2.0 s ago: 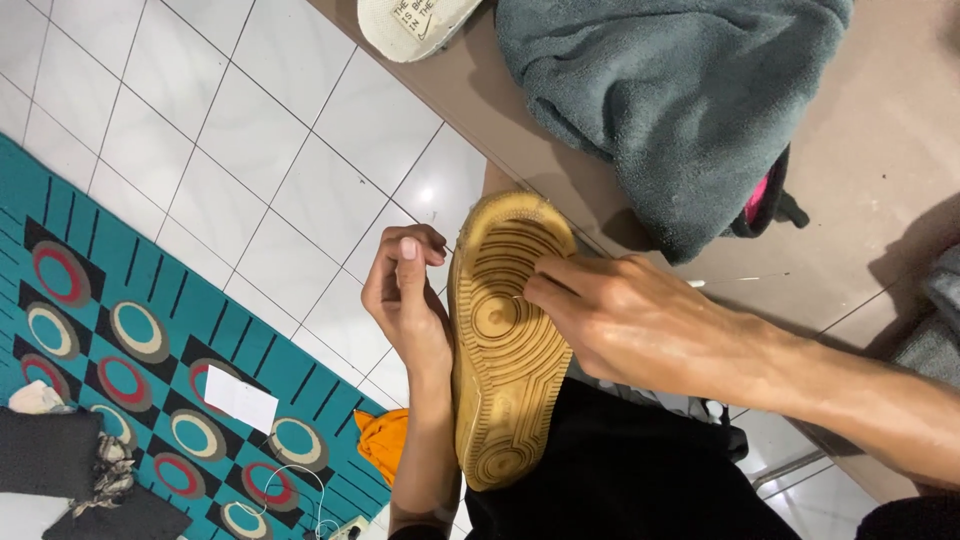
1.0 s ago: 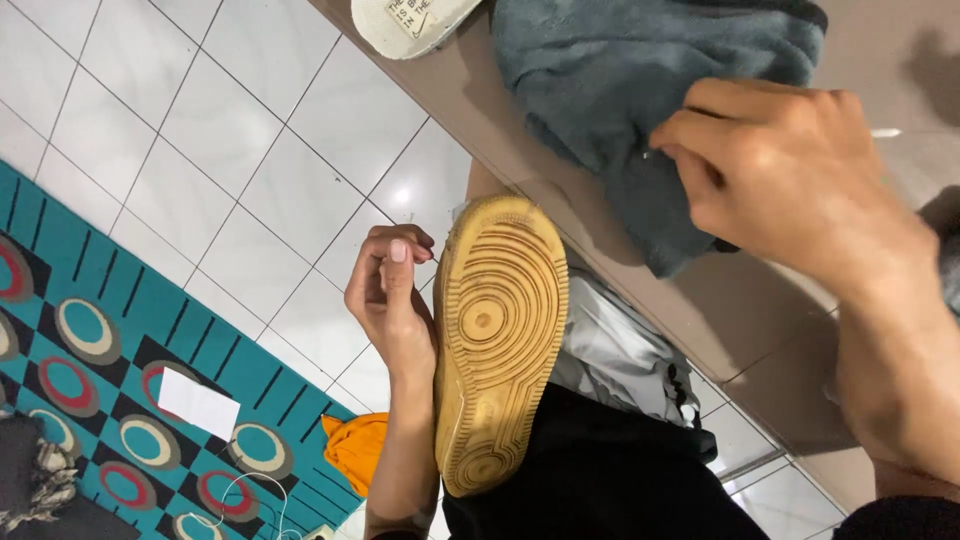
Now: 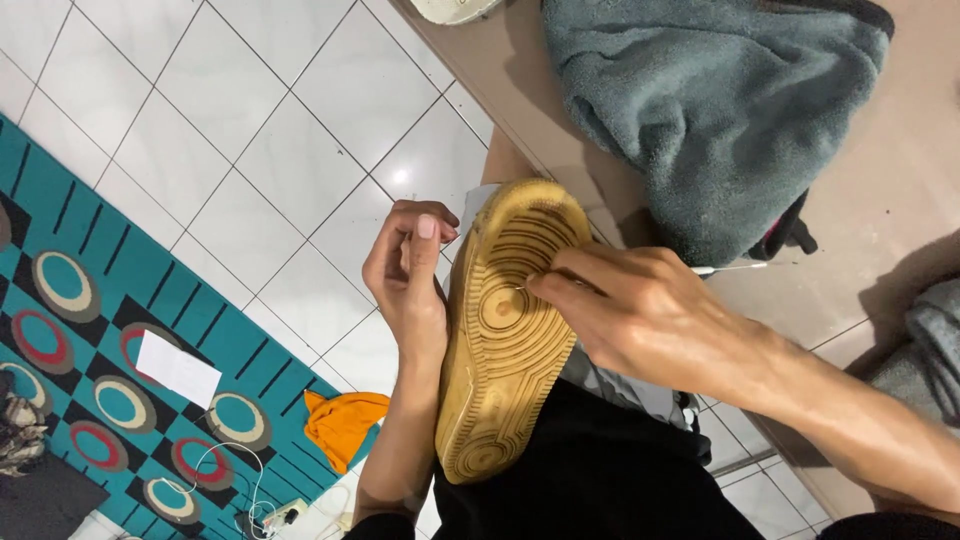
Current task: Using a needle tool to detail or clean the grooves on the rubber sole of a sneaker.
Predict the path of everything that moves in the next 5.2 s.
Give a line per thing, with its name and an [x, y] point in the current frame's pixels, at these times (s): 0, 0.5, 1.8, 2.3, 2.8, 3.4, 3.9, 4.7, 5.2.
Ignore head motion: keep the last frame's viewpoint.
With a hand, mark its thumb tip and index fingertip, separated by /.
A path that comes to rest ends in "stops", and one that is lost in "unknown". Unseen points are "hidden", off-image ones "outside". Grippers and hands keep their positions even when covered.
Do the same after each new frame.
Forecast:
double-ended metal pick: [657, 274] [668, 308] [826, 182] [679, 266] [676, 268] [670, 287] [657, 294] [680, 306] [667, 312]
right hand: [573, 293]/[545, 284] [593, 325]/[569, 312] [734, 185]/[706, 191] [603, 296]/[572, 286] [587, 301]/[569, 294] [588, 316]/[560, 306] [574, 327]/[546, 325] [588, 328]/[564, 322] [584, 335]/[561, 328]

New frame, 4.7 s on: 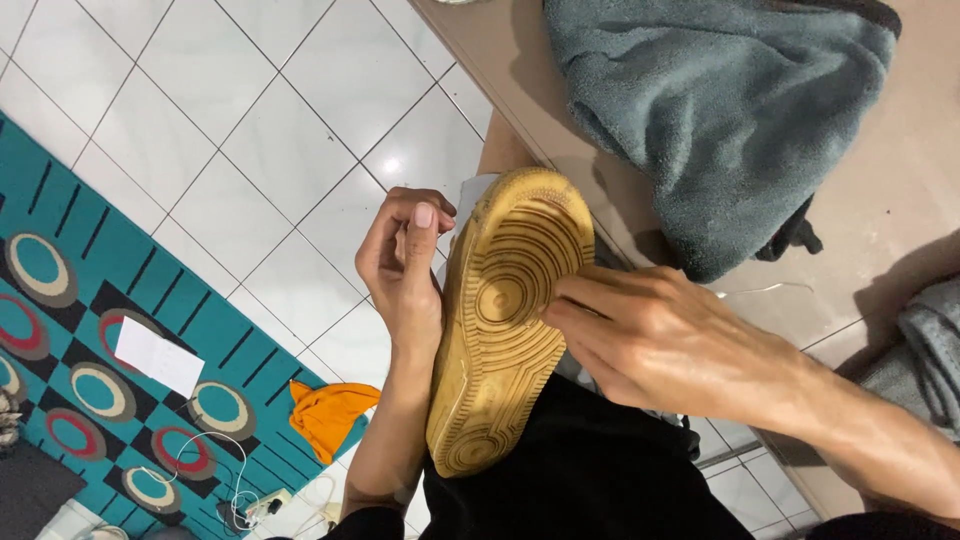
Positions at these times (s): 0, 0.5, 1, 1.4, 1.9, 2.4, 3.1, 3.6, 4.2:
double-ended metal pick: [672, 303] [659, 309] [654, 312] [656, 309] [645, 308] [657, 309] [656, 312] stops

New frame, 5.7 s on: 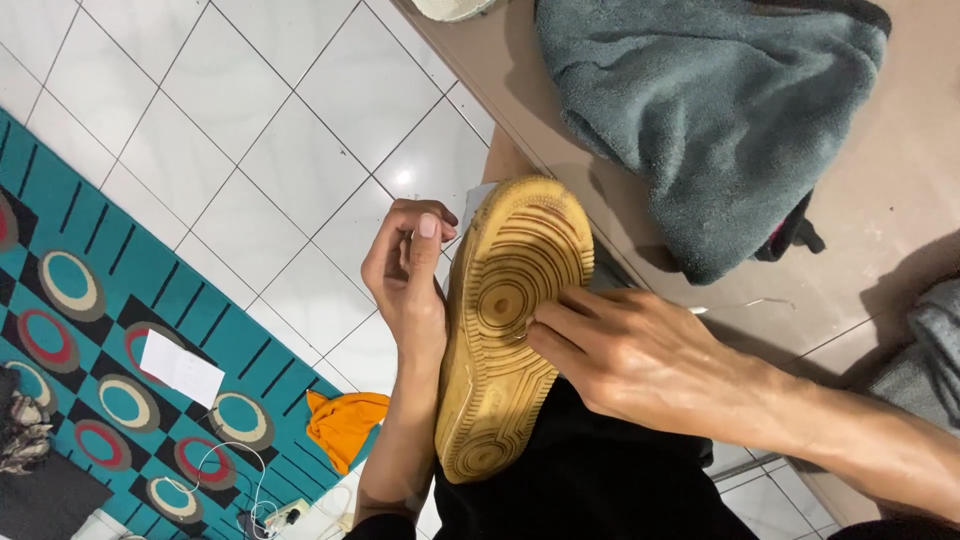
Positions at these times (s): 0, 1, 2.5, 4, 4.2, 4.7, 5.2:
double-ended metal pick: [658, 316] [665, 315] [667, 314] [757, 292] [822, 161] [902, 53] [872, 88]
left hand: [435, 221]/[451, 242] [433, 223]/[449, 244] [431, 223]/[448, 244] [425, 219]/[440, 237] [424, 218]/[442, 234] [419, 215]/[434, 233] [425, 216]/[442, 235]
right hand: [574, 342]/[548, 328] [577, 341]/[556, 331] [578, 335]/[554, 322] [646, 288]/[615, 286] [744, 133]/[717, 133] [833, 30]/outside [809, 46]/[765, 48]

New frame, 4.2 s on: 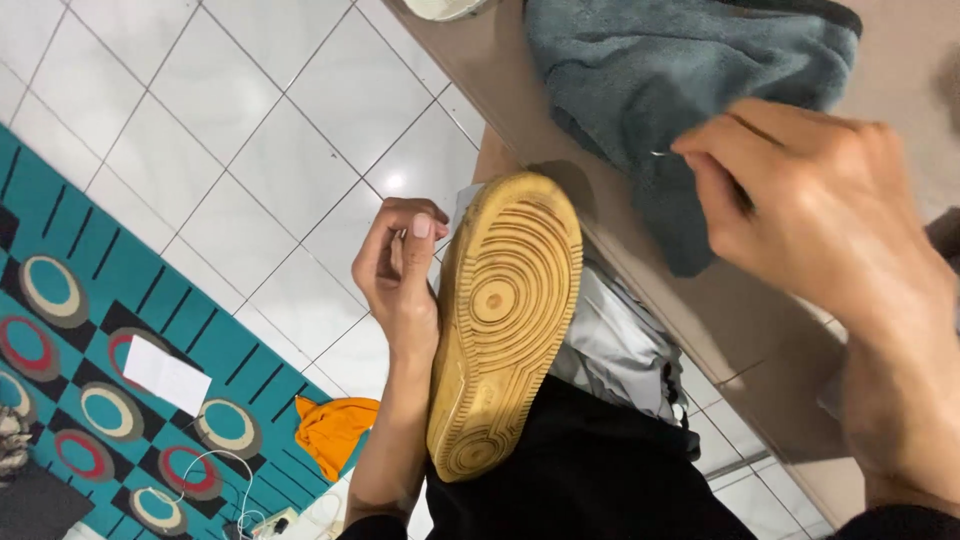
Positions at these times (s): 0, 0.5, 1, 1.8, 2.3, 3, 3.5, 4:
double-ended metal pick: [795, 172] [861, 78] [836, 108] [654, 271] [651, 273] [625, 280] [624, 284] [632, 281]
left hand: [426, 221]/[441, 237] [421, 217]/[434, 236] [427, 219]/[442, 238] [435, 223]/[446, 241] [440, 222]/[448, 233] [450, 224]/[451, 233] stops
right hand: [724, 146]/[700, 146] [800, 57]/[779, 20] [780, 69]/[742, 70] [568, 300]/[547, 296] [565, 305]/[552, 303] [565, 311]/[534, 312] [548, 320]/[534, 320] [566, 307]/[540, 306]

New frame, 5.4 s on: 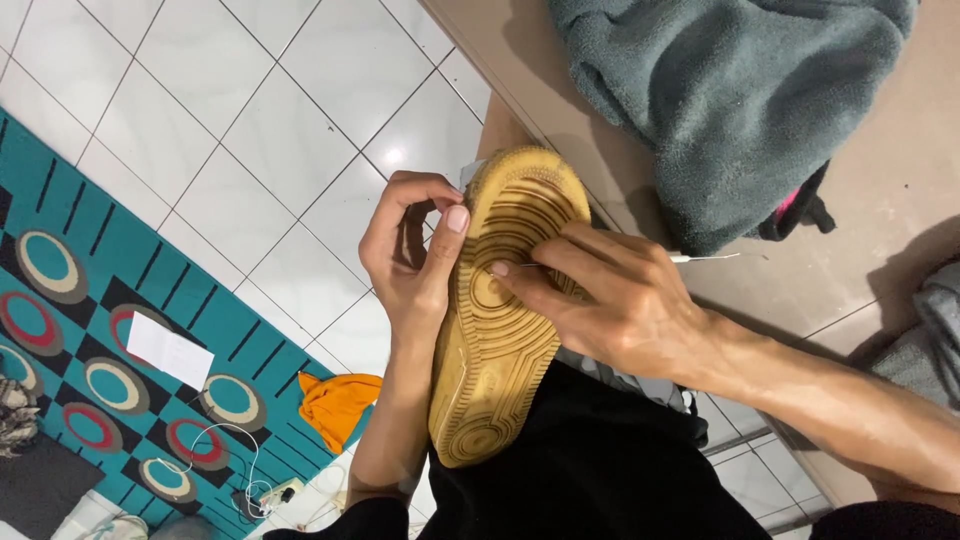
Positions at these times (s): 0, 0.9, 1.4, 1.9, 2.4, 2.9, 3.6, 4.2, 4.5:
double-ended metal pick: [627, 261] [669, 269] [649, 263] [648, 262] [677, 269] [663, 267] [681, 273] [830, 153] [794, 216]
sneaker with tan rubber sole: [502, 307] [502, 308] [503, 308] [513, 299] [517, 297] [515, 298] [522, 303] [512, 309] [514, 314]
left hand: [466, 214]/[456, 202] [464, 217]/[454, 206] [467, 215]/[460, 206] [470, 211]/[462, 199] [470, 210]/[462, 200] [468, 212]/[462, 199] [478, 270]/[486, 232] [455, 236]/[442, 243] [423, 208]/[429, 232]
right hand: [527, 285]/[505, 273] [568, 289]/[547, 269] [553, 276]/[530, 260] [549, 270]/[527, 256] [587, 270]/[561, 262] [566, 272]/[546, 255] [586, 276]/[563, 274] [763, 122]/[725, 126] [672, 207]/[643, 194]

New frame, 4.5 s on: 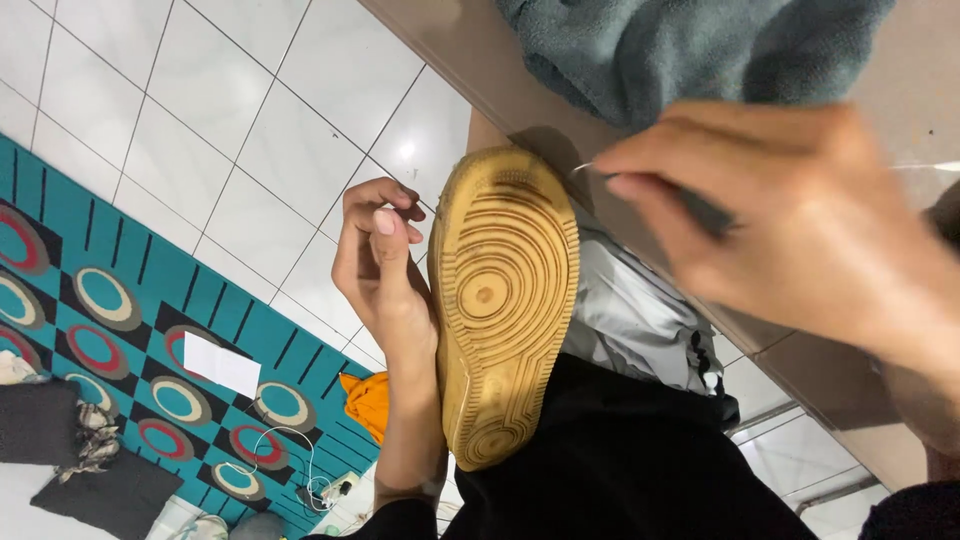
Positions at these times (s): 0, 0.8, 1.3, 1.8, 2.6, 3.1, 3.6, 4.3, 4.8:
double-ended metal pick: [780, 166] [707, 193] [738, 203] [710, 170] [724, 150] [731, 128] [872, 33] [619, 209] [702, 95]
sneaker with tan rubber sole: [502, 309] [508, 312] [508, 314] [497, 319] [504, 318] [499, 328] [491, 332] [486, 345] [485, 347]
gray and pink towel: [690, 52] [690, 52] [690, 52] [690, 52] [690, 52] [690, 52] [690, 52] [595, 122] [593, 126]
left hand: [391, 215]/[407, 238] [398, 200]/[363, 161] [424, 209]/[385, 179] [305, 233]/[375, 284] [398, 218]/[394, 254] [332, 224]/[423, 180] [414, 270]/[434, 213] [461, 361]/[517, 237] [409, 354]/[514, 248]
right hand: [648, 176]/[614, 168] [601, 192]/[554, 174] [637, 211]/[595, 189] [618, 158]/[581, 163] [620, 142]/[598, 125] [620, 122]/[628, 112] [707, 30]/outside [506, 243]/[527, 190] [654, 97]/[645, 134]

